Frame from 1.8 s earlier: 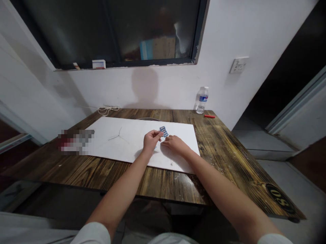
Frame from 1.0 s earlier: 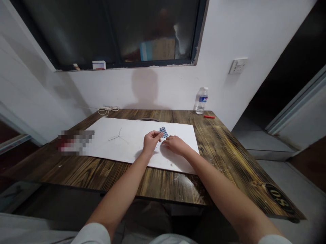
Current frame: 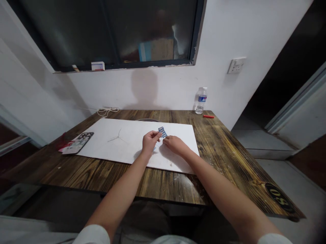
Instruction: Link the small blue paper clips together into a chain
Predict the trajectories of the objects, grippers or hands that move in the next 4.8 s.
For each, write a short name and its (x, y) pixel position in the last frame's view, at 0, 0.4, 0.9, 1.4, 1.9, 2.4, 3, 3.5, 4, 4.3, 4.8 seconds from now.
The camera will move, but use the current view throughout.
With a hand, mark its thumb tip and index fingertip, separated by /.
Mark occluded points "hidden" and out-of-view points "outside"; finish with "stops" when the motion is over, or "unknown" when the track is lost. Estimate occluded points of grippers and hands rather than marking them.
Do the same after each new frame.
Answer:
small blue paper clip: hidden (169, 135) (169, 127) (166, 128) (164, 132) hidden hidden hidden hidden hidden hidden
right hand: (165, 144)/(164, 144) (169, 135)/(167, 135) (170, 129)/(170, 126) (167, 131)/(167, 127) (165, 133)/(165, 131) (164, 134)/(165, 133) (162, 143)/(160, 138) (163, 148)/(160, 145) (166, 148)/(160, 146) stops

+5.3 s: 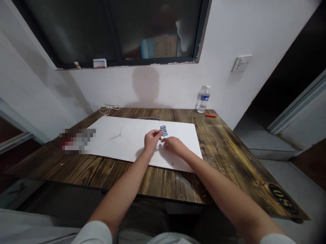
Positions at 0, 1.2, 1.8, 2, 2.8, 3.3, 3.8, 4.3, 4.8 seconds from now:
small blue paper clip: hidden (167, 147) (166, 147) (166, 147) (168, 137) (168, 129) (166, 132) hidden hidden
right hand: (166, 146)/(161, 142) (165, 147)/(170, 143) (167, 147)/(168, 145) (167, 146)/(168, 145) (169, 136)/(168, 137) (169, 128)/(170, 129) (167, 130)/(169, 133) (167, 130)/(165, 131) (162, 148)/(157, 143)

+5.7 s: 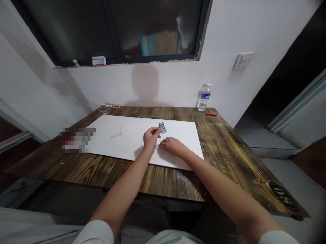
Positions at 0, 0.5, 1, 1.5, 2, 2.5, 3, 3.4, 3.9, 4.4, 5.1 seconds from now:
small blue paper clip: hidden hidden hidden hidden (168, 137) (169, 128) (168, 131) hidden hidden hidden hidden
right hand: (163, 147)/(161, 147) (163, 147)/(161, 147) (163, 147)/(163, 148) (165, 144)/(163, 145) (169, 135)/(166, 137) (170, 127)/(171, 128) (169, 127)/(171, 129) (167, 128)/(171, 132) (166, 131)/(164, 134) (158, 153)/(153, 150) (161, 151)/(163, 153)

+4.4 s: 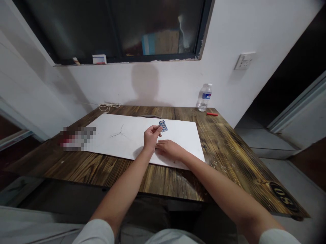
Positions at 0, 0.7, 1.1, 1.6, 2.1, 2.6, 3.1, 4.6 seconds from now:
small blue paper clip: (158, 148) (158, 151) (158, 151) (157, 150) (158, 148) (164, 139) (171, 127) hidden
right hand: (158, 152)/(154, 149) (162, 151)/(163, 152) (161, 151)/(162, 152) (161, 151)/(157, 151) (161, 150)/(160, 151) (168, 138)/(163, 138) (175, 130)/(170, 127) (170, 128)/(170, 128)

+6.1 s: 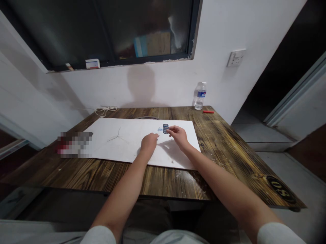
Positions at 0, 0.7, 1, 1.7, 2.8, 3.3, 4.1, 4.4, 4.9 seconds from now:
left hand: (156, 139)/(159, 137) (161, 136)/(161, 131) (162, 133)/(159, 130) (161, 132)/(157, 131) (158, 134)/(159, 131) (159, 141)/(159, 138) (158, 141)/(160, 141) (159, 141)/(161, 141) (159, 140)/(162, 138)

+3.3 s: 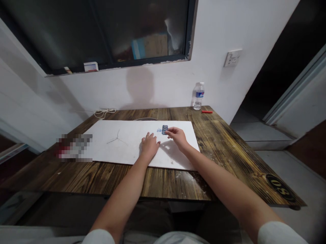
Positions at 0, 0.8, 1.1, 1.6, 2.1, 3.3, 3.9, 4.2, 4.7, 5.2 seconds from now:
small blue paper clip: hidden hidden hidden hidden (160, 141) (160, 132) (161, 134) hidden hidden hidden
left hand: (159, 142)/(158, 140) (157, 142)/(160, 142) (158, 142)/(160, 142) (159, 141)/(161, 139) (158, 141)/(161, 141) (159, 131)/(158, 133) (160, 133)/(159, 131) (162, 133)/(160, 132) (156, 133)/(154, 130) (161, 142)/(159, 138)

